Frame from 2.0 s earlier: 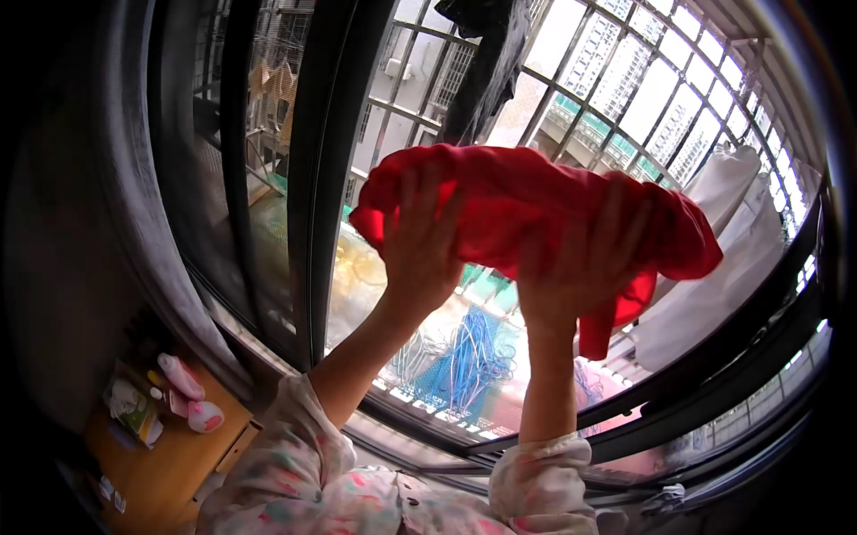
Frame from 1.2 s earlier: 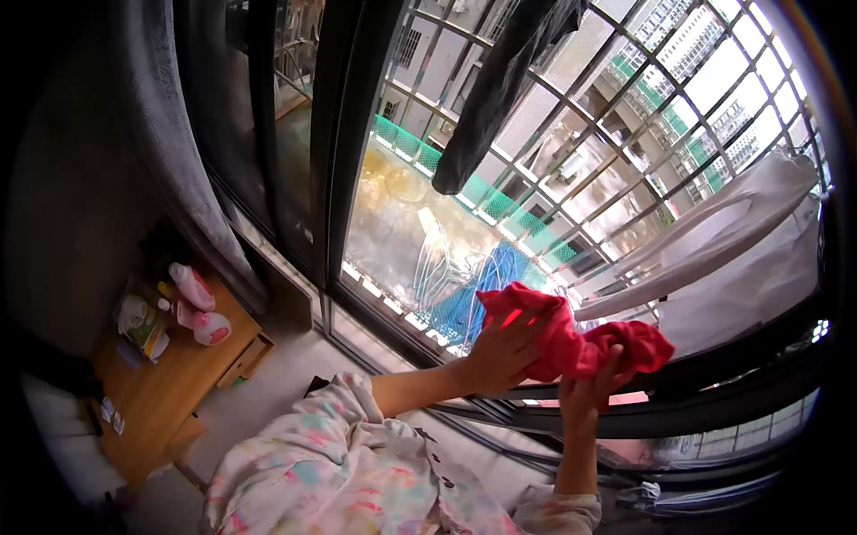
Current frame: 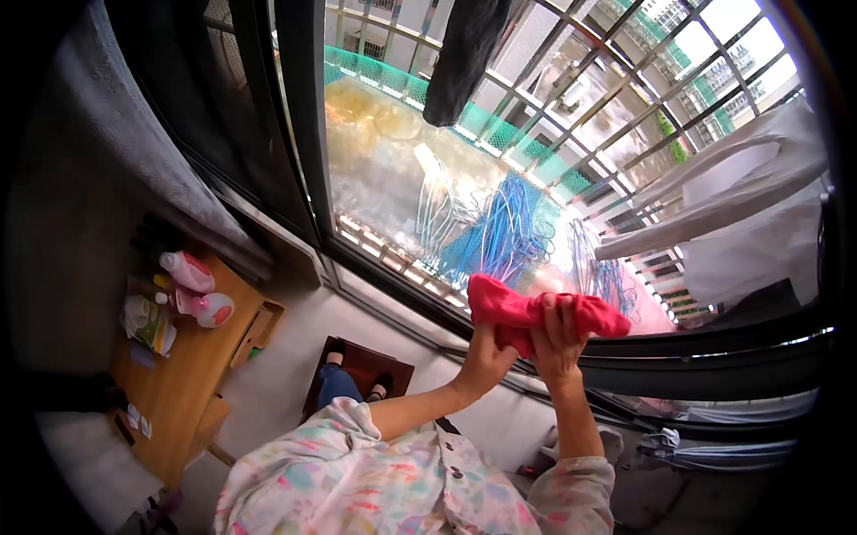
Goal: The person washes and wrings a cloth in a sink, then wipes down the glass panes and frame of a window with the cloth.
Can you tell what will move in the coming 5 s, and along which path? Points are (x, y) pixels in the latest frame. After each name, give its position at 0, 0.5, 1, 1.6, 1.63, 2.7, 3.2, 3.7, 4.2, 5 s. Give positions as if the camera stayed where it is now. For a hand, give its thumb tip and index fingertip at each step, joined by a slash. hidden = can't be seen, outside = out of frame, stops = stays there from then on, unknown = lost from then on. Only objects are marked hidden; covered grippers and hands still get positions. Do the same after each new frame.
red cloth: (538, 314) (387, 210) (451, 312) (576, 314) (595, 312) (610, 368) (573, 360) (567, 382) (721, 296) hidden
left hand: (509, 345)/(507, 307) (379, 265)/(373, 238) (429, 306)/(448, 298) (533, 290)/(549, 282) (556, 288)/(568, 277) (601, 334)/(630, 328) (580, 325)/(593, 305) (577, 314)/(586, 294) (681, 303)/(731, 273) unknown
right hand: (529, 325)/(526, 314) (367, 237)/(354, 214) (455, 331)/(442, 316) (540, 336)/(538, 323) (554, 331)/(554, 320) (603, 402)/(605, 388) (585, 370)/(577, 361) (589, 398)/(583, 392) (693, 329)/(743, 327) unknown

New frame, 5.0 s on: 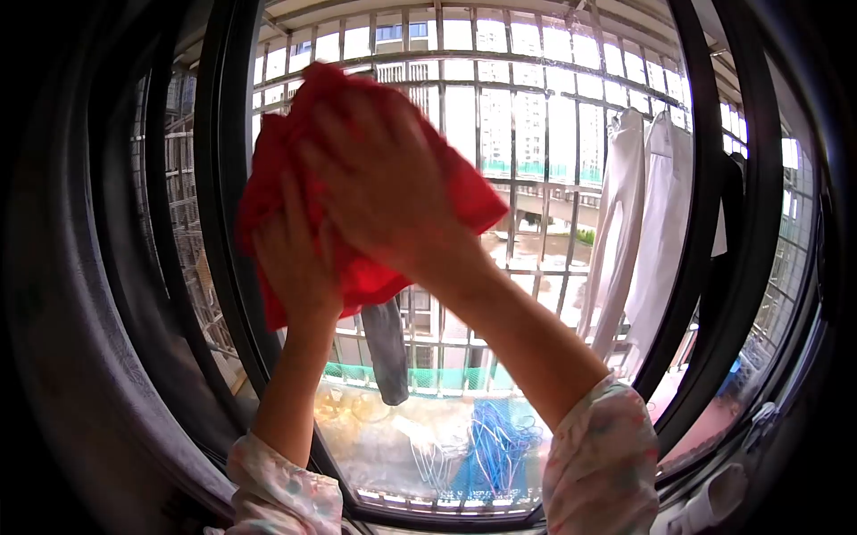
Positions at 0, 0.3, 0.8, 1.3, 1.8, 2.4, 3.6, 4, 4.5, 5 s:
red cloth: (355, 194) (369, 219) (582, 107) (316, 193) (595, 180) (391, 181) (653, 259) (587, 436) (542, 454) (481, 458)
black-framed sliding window pane with latch: (469, 241) (469, 241) (469, 241) (469, 241) (469, 241) (469, 241) (469, 241) (469, 241) (469, 241) (415, 346)
left hand: (335, 215)/(292, 175) (361, 237)/(309, 195) (599, 103)/(596, 54) (298, 217)/(267, 179) (613, 208)/(620, 149) (366, 201)/(344, 147) (662, 288)/(685, 260) (583, 454)/(608, 437) (524, 474)/(542, 459) (477, 469)/(478, 460)
right hand: (337, 190)/(322, 145) (356, 226)/(336, 180) (615, 87)/(617, 49) (286, 192)/(273, 152) (633, 190)/(635, 141) (365, 216)/(383, 136) (680, 296)/(700, 255) (603, 458)/(621, 433) (595, 454)/(596, 440) (541, 462)/(547, 451)

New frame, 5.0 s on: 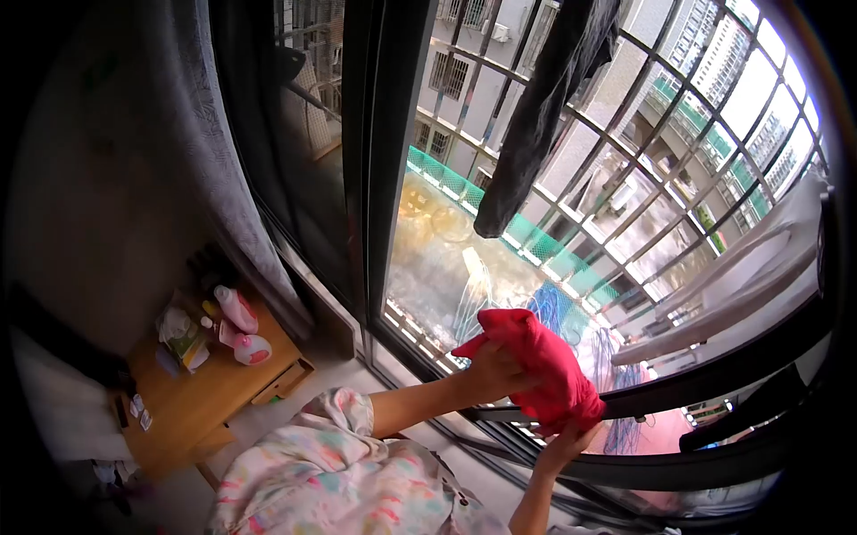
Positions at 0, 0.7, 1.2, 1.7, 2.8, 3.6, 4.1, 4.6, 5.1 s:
red cloth: (540, 368) (470, 311) (399, 292) (268, 316) (324, 343) (422, 379) (437, 382) (464, 394) (617, 434)
black-framed sliding window pane with latch: (576, 201) (437, 142) (348, 123) (294, 133) outside stops
black-framed sliding window pane: (308, 120) (308, 120) (308, 120) hidden (409, 173) (574, 280) (618, 270) (654, 207) (724, 159)
left hand: (531, 381)/(542, 374) (454, 307)/(461, 290) (374, 283)/(371, 267) (245, 301)/(257, 289) (307, 318)/(313, 308) (415, 345)/(420, 340) (434, 352)/(441, 345) (466, 362)/(475, 352) (632, 430)/(680, 427)
right hand: (579, 415)/(589, 406) (497, 367)/(523, 344) (422, 321)/(466, 278) (372, 277)/(407, 226) (455, 239)/(435, 246) (637, 454)/(642, 445) (665, 446)/(654, 450) (672, 457)/(659, 460) (594, 445)/(632, 417)

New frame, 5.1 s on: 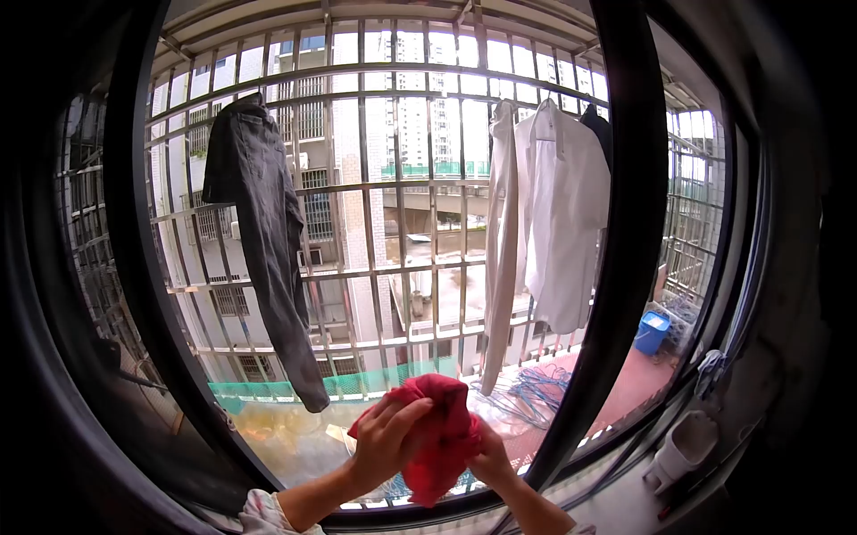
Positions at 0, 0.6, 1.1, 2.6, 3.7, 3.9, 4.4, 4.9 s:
red cloth: (431, 431) (377, 310) (384, 81) (213, 148) (492, 277) (505, 222) (560, 155) (558, 364)
left hand: (418, 422)/(423, 396) (350, 311)/(348, 279) (340, 92)/(326, 60) (214, 199)/(180, 172) (456, 316)/(473, 289) (486, 263)/(498, 232) (547, 140)/(544, 130) (538, 376)/(548, 372)
right hand: (448, 447)/(453, 414) (384, 352)/(393, 317) (408, 99)/(418, 57) (214, 155)/(207, 121) (504, 298)/(510, 258) (514, 249)/(526, 206) (576, 136)/(582, 114) (553, 373)/(564, 360)

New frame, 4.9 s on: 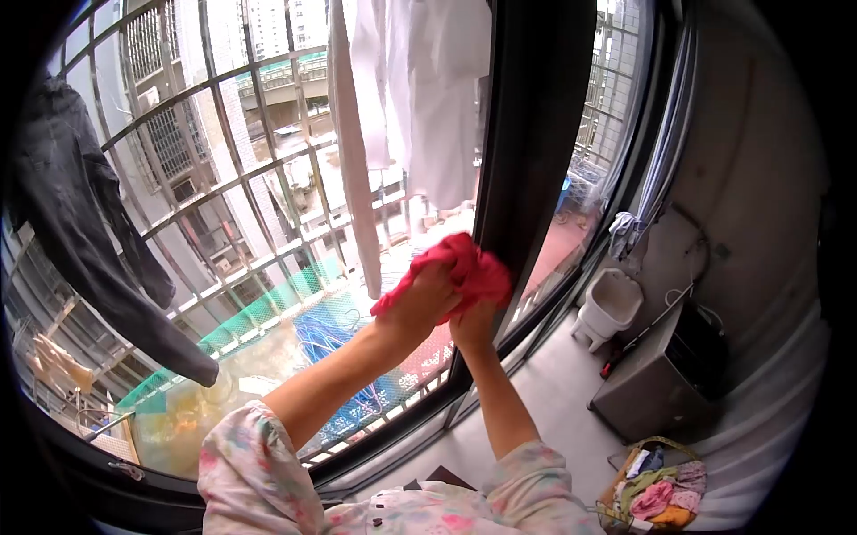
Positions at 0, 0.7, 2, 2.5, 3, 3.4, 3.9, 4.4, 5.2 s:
red cloth: (453, 274) (375, 97) (127, 252) (316, 401) (311, 304) (400, 422) (288, 362) (76, 282) (254, 343)
left hand: (429, 298)/(442, 288) (313, 87)/(318, 31) (106, 371)/(65, 351) (306, 420)/(290, 401) (297, 323)/(277, 293) (390, 416)/(389, 408) (259, 365)/(232, 350) (175, 344)/(92, 279) (269, 379)/(252, 355)
right hand: (448, 289)/(461, 267) (402, 81)/(448, 36) (96, 334)/(67, 284) (324, 396)/(326, 371) (328, 308)/(342, 269) (414, 416)/(414, 408) (289, 390)/(280, 364) (94, 313)/(70, 265) (309, 357)/(291, 351)

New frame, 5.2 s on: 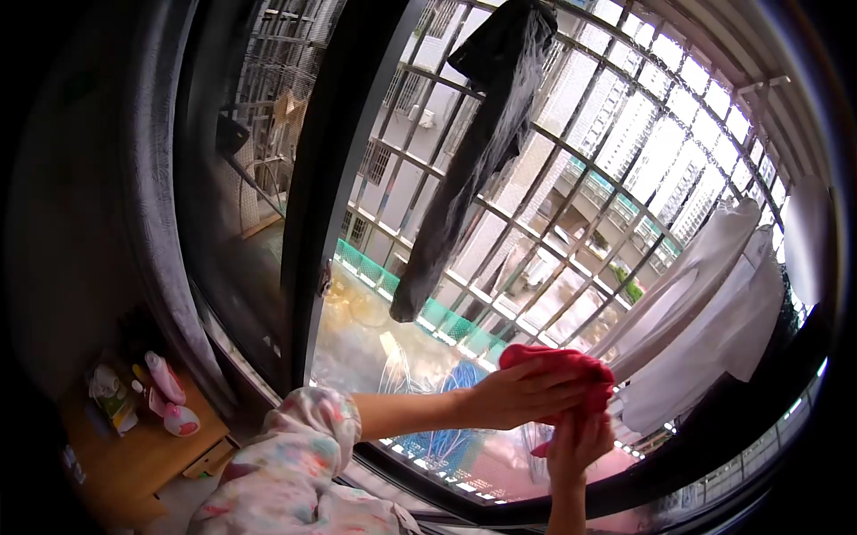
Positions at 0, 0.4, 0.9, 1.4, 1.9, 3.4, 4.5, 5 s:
red cloth: (565, 385) (693, 149) (458, 158) (442, 341) (736, 294) (371, 396) (381, 436) (438, 518)
left hand: (549, 408)/(577, 394) (699, 162)/(718, 128) (455, 191)/(428, 136) (442, 355)/(427, 322) (732, 314)/(753, 291) (378, 408)/(363, 395) (369, 438)/(371, 432) (426, 507)/(441, 503)
right hand: (564, 421)/(571, 410) (729, 199)/(738, 162) (446, 172)/(439, 131) (452, 362)/(433, 347) (724, 351)/(749, 332) (375, 415)/(355, 396) (383, 451)/(371, 439) (453, 518)/(455, 514)

